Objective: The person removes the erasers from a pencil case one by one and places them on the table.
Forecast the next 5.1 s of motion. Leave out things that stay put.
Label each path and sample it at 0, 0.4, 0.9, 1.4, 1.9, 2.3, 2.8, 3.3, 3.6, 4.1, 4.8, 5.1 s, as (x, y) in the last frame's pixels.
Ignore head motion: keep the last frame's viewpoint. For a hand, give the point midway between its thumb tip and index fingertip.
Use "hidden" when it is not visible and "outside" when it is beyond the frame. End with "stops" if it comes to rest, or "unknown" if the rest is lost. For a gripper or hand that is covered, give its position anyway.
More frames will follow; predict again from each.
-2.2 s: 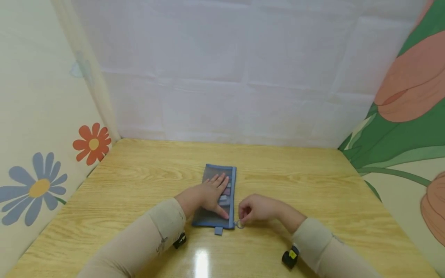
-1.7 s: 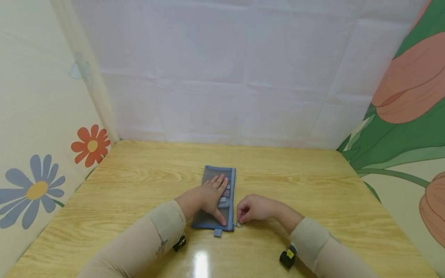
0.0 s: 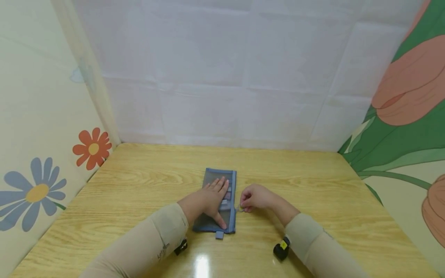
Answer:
right hand: (234, 206) (234, 201) (234, 195) (235, 188) (235, 183) (235, 180) (237, 175) (240, 175) (241, 175) (242, 176) (238, 183) (233, 188)

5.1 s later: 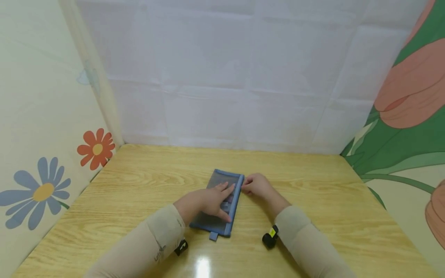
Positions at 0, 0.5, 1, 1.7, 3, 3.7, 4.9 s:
left hand: (226, 201) (234, 207) (229, 196) (224, 185) (214, 192) (214, 192) unknown

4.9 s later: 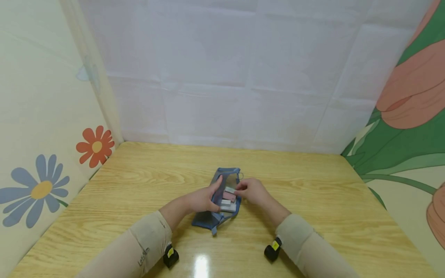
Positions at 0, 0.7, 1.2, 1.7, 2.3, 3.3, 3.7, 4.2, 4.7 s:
pale green eraser: (230, 190) (231, 190) (232, 189) (238, 184) (251, 176) (265, 182) stops
right hand: (227, 192) (227, 193) (230, 191) (236, 186) (249, 179) (262, 183) stops

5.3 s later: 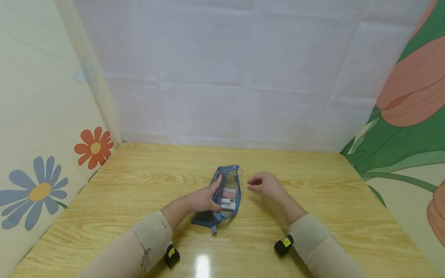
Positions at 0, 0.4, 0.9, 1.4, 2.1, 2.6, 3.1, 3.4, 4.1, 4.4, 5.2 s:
pink eraser: (229, 195) (229, 195) (229, 195) (229, 195) (233, 191) (244, 183) (258, 177) (263, 176) (268, 177) stops
right hand: (241, 186) (232, 192) (226, 197) (225, 198) (229, 193) (240, 186) (255, 180) (259, 178) (264, 179) stops

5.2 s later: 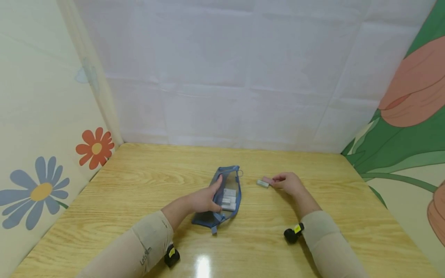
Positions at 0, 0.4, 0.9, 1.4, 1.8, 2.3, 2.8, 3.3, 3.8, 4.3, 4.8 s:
white eraser: (227, 201) (227, 201) (227, 201) (227, 201) (227, 201) (227, 201) (227, 201) (230, 198) (249, 183) (270, 174) (273, 176)
right hand: (265, 182) (264, 179) (249, 179) (232, 189) (224, 197) (221, 202) (221, 202) (227, 199) (246, 185) (267, 177) (269, 178)

